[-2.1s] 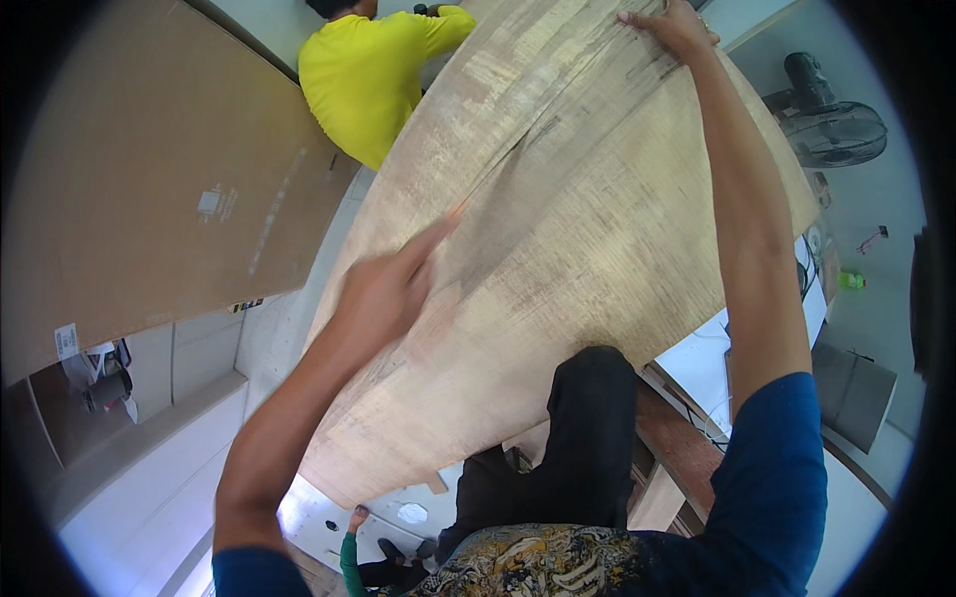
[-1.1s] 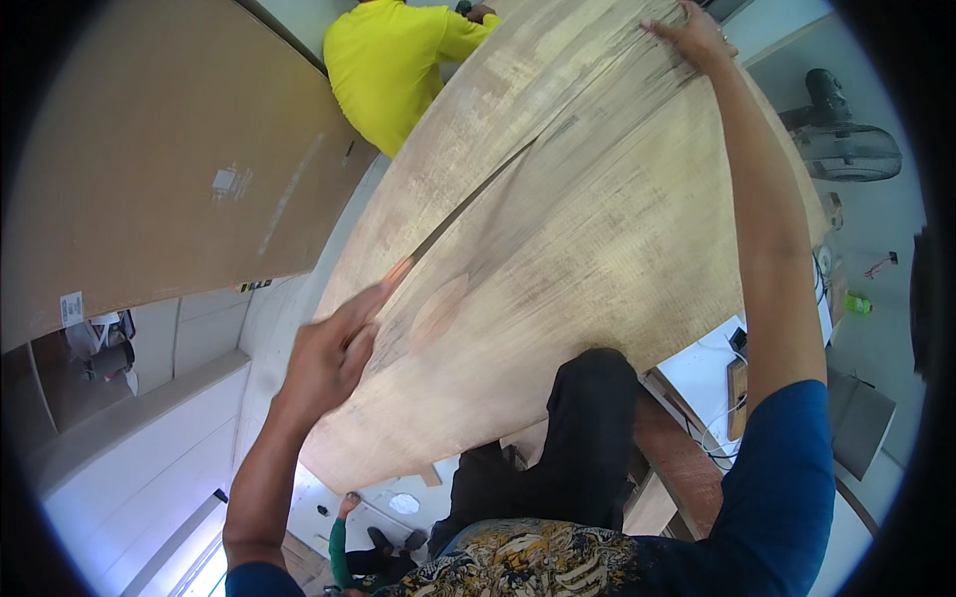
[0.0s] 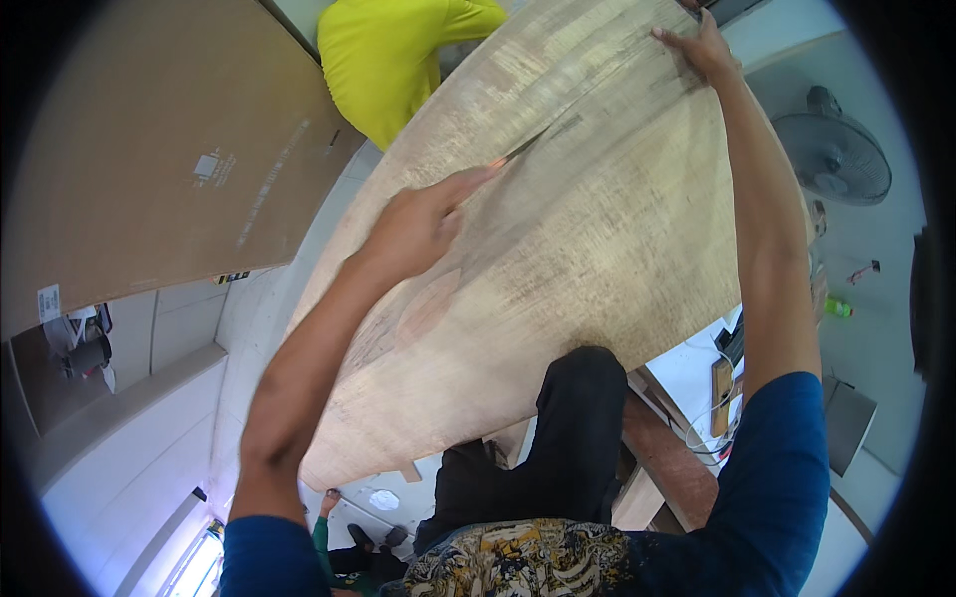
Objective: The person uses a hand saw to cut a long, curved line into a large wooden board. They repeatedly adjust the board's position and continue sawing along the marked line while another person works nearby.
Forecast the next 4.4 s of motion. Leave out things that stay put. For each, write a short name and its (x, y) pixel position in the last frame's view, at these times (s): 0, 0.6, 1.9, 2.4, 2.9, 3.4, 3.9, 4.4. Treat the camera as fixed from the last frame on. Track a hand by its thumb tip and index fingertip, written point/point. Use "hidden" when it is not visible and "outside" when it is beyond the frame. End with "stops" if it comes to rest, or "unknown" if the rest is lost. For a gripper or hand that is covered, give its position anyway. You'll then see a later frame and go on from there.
hand saw with orange handle: (497, 164) (501, 166) (484, 192) (508, 165) (515, 155) (437, 229) (379, 287) (423, 247)
left hand: (448, 222)/(480, 175) (455, 223)/(486, 179) (431, 255)/(458, 209) (464, 223)/(489, 181) (474, 213)/(498, 172) (400, 275)/(423, 234) (347, 339)/(368, 296) (385, 307)/(409, 257)
right hand: (657, 31)/outside (653, 35)/(703, 10) (656, 37)/(699, 16) (665, 32)/(704, 6) (660, 27)/(700, 6) (656, 23)/outside (668, 31)/(707, 7) (669, 34)/(712, 13)

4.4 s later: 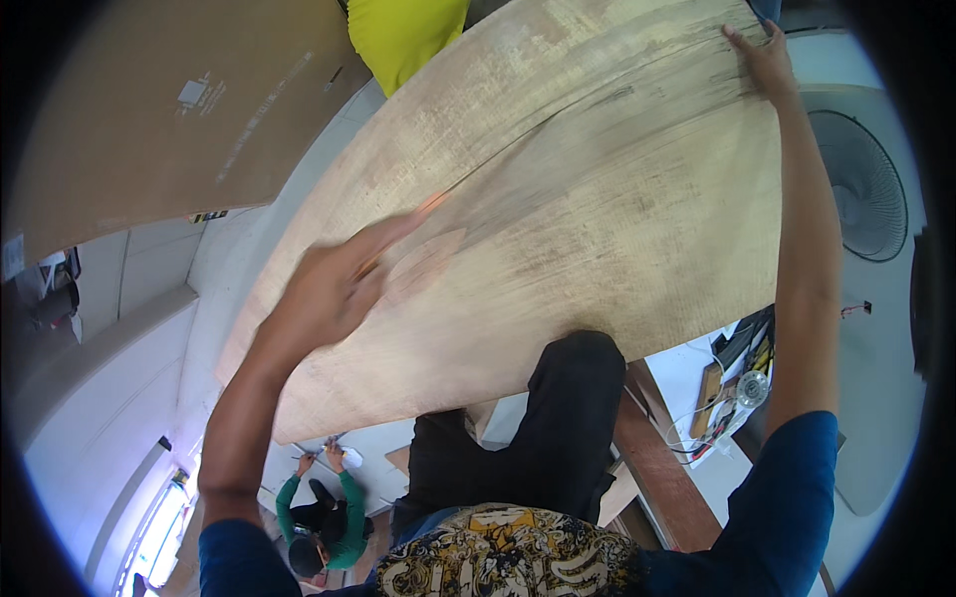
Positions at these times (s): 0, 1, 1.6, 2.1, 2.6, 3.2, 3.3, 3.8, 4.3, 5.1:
hand saw with orange handle: (436, 200) (485, 142) (476, 153) (462, 164) stops
left hand: (377, 267)/(413, 211) (442, 201)/(471, 162) (427, 217)/(457, 176) (389, 277)/(370, 235) (378, 431)/(375, 418) (381, 445)/(378, 437) (376, 440)/(373, 430) (369, 471)/(370, 468) (347, 447)/(344, 434) (345, 424)/(345, 416)
right hand: (723, 28)/(766, 23) (720, 23)/(760, 17) (723, 19)/(764, 13) (622, 246)/(678, 198) (601, 300)/(667, 237) (610, 290)/(668, 229) (603, 293)/(662, 230) (588, 297)/(650, 225) (599, 291)/(644, 245) (654, 330)/(667, 323)

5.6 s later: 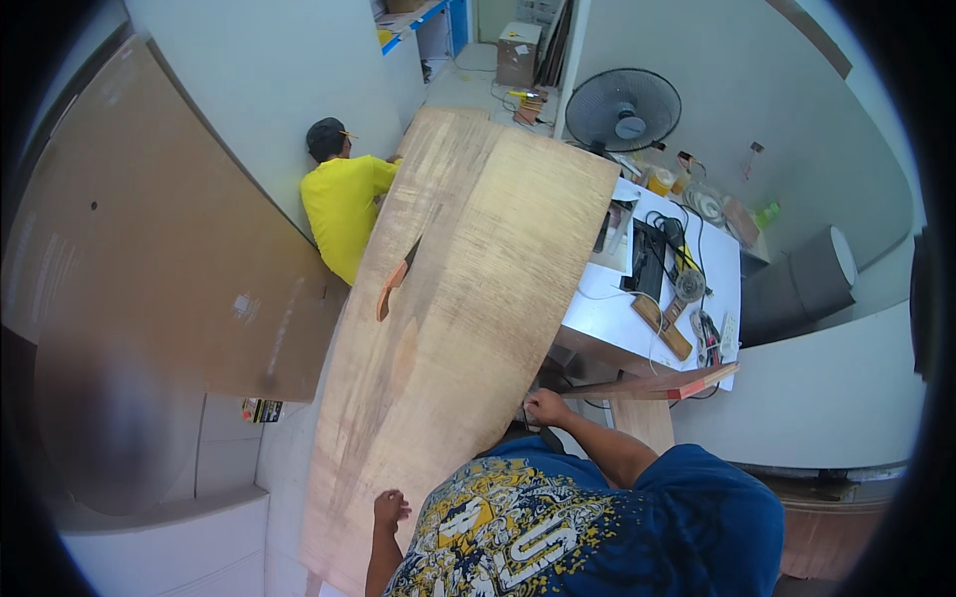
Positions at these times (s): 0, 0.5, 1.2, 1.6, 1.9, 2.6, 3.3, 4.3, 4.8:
left hand: (402, 494)/(401, 491) (420, 512)/(420, 518) (503, 540)/(507, 541) (448, 533)/(449, 531) (442, 539)/(441, 537) (419, 521)/(418, 520) (405, 508)/(403, 505) (398, 477)/(396, 474) (410, 495)/(409, 493)
right hand: (527, 405)/(529, 403) (532, 377)/(533, 378) (526, 370)/(528, 375) (553, 336)/(550, 343) (577, 325)/(565, 331) (544, 316)/(537, 321) (535, 321)/(533, 324) (543, 333)/(540, 339) (545, 374)/(547, 375)

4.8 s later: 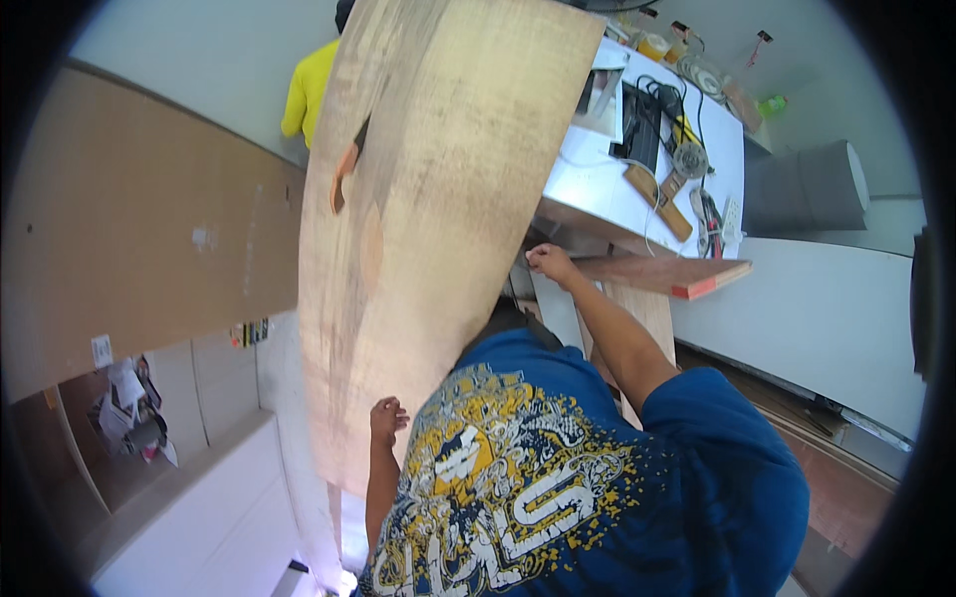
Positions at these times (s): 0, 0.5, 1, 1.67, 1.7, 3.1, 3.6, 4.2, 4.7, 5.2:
large plywood board: (418, 224) (418, 224) (418, 224) (418, 224) (418, 224) (433, 209) (437, 211) (409, 228) (407, 210) (403, 207)
left hand: (397, 400)/(397, 397) (388, 419)/(390, 418) (423, 400)/(424, 399) (519, 262)/(516, 227) (519, 264)/(516, 228) (512, 287)/(511, 255) (451, 391)/(440, 378) (484, 387)/(481, 385) (460, 363)/(453, 358) (454, 373)/(451, 364)
right hand: (527, 255)/(530, 255) (540, 306)/(533, 306) (534, 217)/(516, 208) (530, 198)/(510, 190) (529, 199)/(510, 190) (574, 227)/(551, 224) (565, 197)/(552, 198) (538, 97)/(541, 95) (553, 97)/(567, 110) (557, 96)/(565, 110)

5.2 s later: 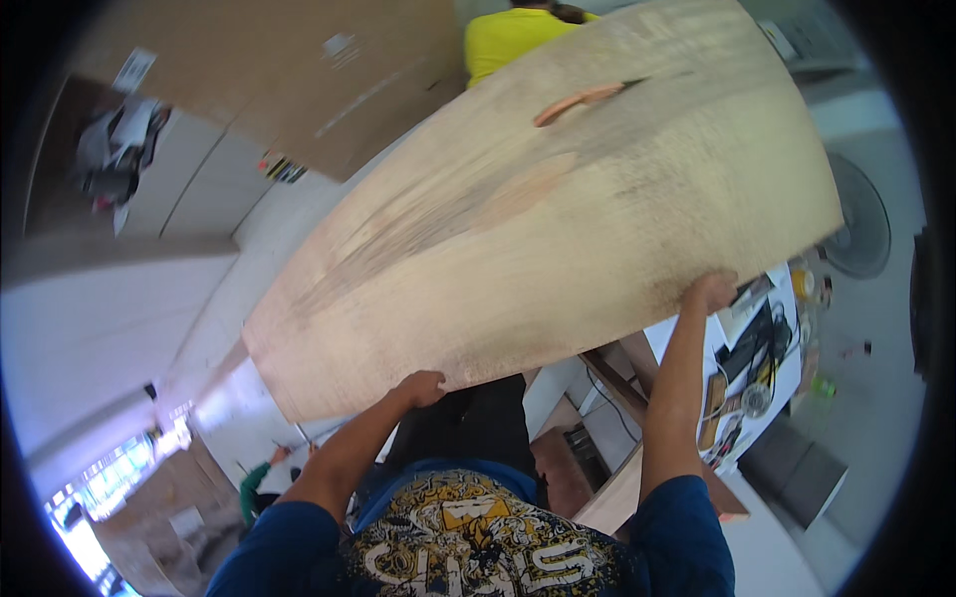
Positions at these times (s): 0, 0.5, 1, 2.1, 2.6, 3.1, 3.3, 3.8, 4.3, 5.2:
hand saw with orange handle: (590, 97) (590, 97) (590, 97) (590, 97) (590, 97) (606, 99) (603, 94) (607, 90) (535, 106) (547, 108)
large plywood board: (545, 216) (602, 192) (592, 194) (605, 173) stops
left hand: (450, 389)/(451, 376) (536, 302)/(533, 291) (517, 419)/(495, 426) (422, 411)/(422, 413) (452, 300)/(449, 290) (583, 127)/(571, 108) (582, 115)/(574, 96) (586, 113)/(603, 90) (489, 140)/(510, 117) (507, 143)/(524, 116)
right hand: (741, 274)/(731, 284) (725, 266)/(748, 279) (723, 260)/(747, 274) (725, 257)/(748, 272) (724, 258)/(746, 275) (724, 265)/(751, 282) (720, 230)/(753, 238) (688, 125)/(714, 113) unknown

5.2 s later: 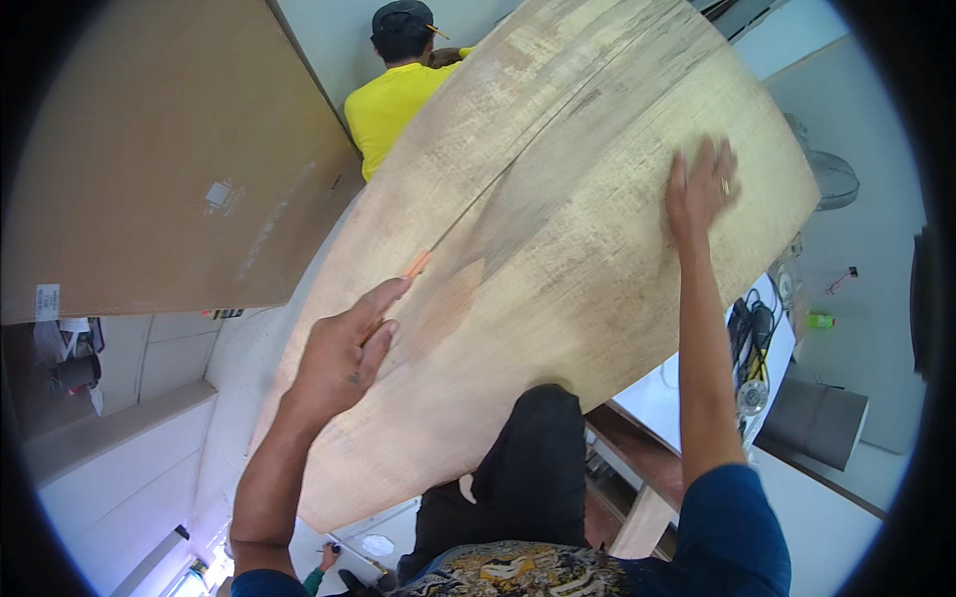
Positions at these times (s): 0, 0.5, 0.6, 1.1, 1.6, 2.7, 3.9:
hand saw with orange handle: (423, 260) (393, 294) (449, 259) (380, 305) (468, 182) (477, 195) (464, 193)
left hand: (393, 327)/(401, 283) (351, 363)/(366, 312) (415, 319)/(440, 280) (351, 366)/(351, 308) (469, 213)/(479, 170) (475, 234)/(493, 190) (436, 245)/(455, 206)
right hand: (685, 155)/(717, 141) (723, 240)/(754, 262) (719, 242)/(750, 264) (716, 239)/(747, 259) (723, 224)/(753, 235) (732, 240)/(760, 256) (712, 245)/(745, 264)

